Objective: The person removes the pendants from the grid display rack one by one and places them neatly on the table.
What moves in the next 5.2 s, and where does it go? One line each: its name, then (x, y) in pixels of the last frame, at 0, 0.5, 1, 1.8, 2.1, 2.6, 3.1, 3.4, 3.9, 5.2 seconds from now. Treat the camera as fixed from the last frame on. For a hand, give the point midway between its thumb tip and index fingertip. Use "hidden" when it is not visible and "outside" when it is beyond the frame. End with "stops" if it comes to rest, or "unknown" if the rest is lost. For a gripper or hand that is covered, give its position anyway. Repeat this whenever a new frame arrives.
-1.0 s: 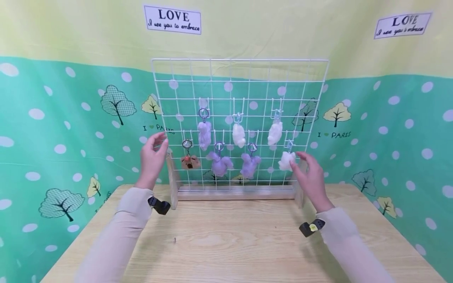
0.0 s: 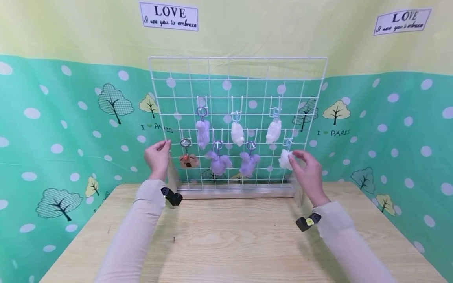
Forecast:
white plush bear keychain: (285, 159) (285, 159) (284, 159) (285, 160) (283, 159) (285, 163) (289, 168) (289, 170) (272, 188) (240, 224)
right hand: (290, 154) (289, 152) (287, 148) (286, 142) (286, 143) (288, 145) (293, 151) (292, 156) (273, 175) (237, 211)

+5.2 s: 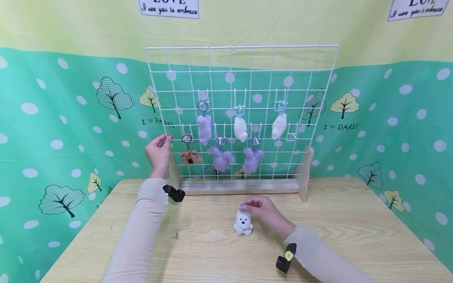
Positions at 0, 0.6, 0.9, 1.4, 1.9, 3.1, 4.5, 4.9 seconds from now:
white plush bear keychain: (279, 127) (279, 127) (279, 127) (279, 127) (279, 127) (278, 127) (283, 141) (276, 161)
right hand: (240, 209) (239, 199) (236, 203) (241, 196) (261, 163) (280, 105) (283, 120) (276, 145)

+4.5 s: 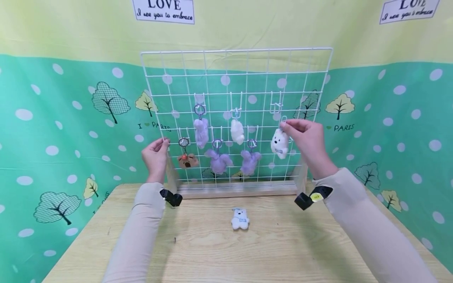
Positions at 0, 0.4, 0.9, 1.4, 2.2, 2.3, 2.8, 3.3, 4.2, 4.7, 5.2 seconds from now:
white plush bear keychain: (280, 143) (273, 163) (266, 193) (265, 221) (260, 222) (259, 222) (260, 220) stops
right hand: (279, 122) (273, 146) (266, 181) (264, 209) (257, 207) (256, 206) (255, 205) (255, 186) (238, 130) (232, 115) (233, 112)

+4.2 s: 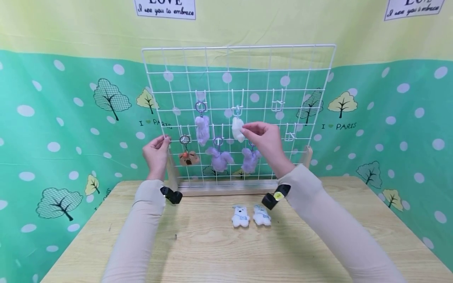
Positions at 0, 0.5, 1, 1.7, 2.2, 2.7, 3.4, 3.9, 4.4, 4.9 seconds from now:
white plush bear keychain: (238, 129) (238, 129) (237, 129) (236, 130) (236, 130) (234, 130) (233, 133) (250, 147) (277, 171) (285, 196)
right hand: (239, 128) (234, 112) (234, 109) (232, 110) (232, 111) (232, 111) (233, 113) (250, 128) (276, 156) (287, 184)

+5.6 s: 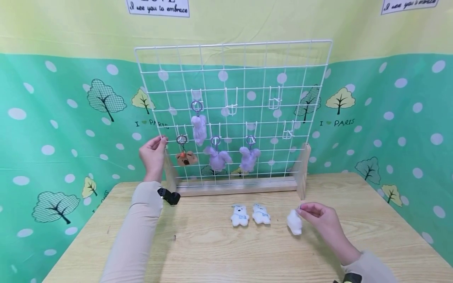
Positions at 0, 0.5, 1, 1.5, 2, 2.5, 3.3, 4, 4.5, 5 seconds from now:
white plush bear keychain: (294, 222) (295, 218) (295, 217) (283, 213) stops
right hand: (297, 210) (299, 207) (295, 208) (279, 203) (285, 202) (286, 204) (263, 192) (200, 167) (183, 148) (179, 142)

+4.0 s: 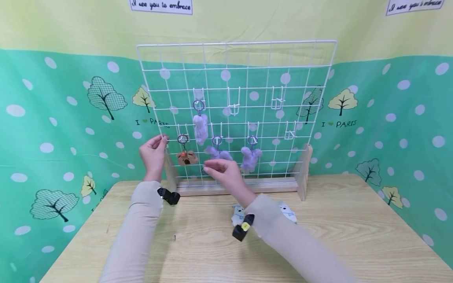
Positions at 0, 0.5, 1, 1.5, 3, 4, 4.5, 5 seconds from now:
brown plush capybara keychain: (188, 158) (188, 158) (182, 159) (180, 166) (244, 194) (312, 219) (312, 218) (306, 211)
right hand: (201, 167) (184, 148) (180, 141) (177, 144) (244, 176) (318, 202) (314, 200) (307, 200)

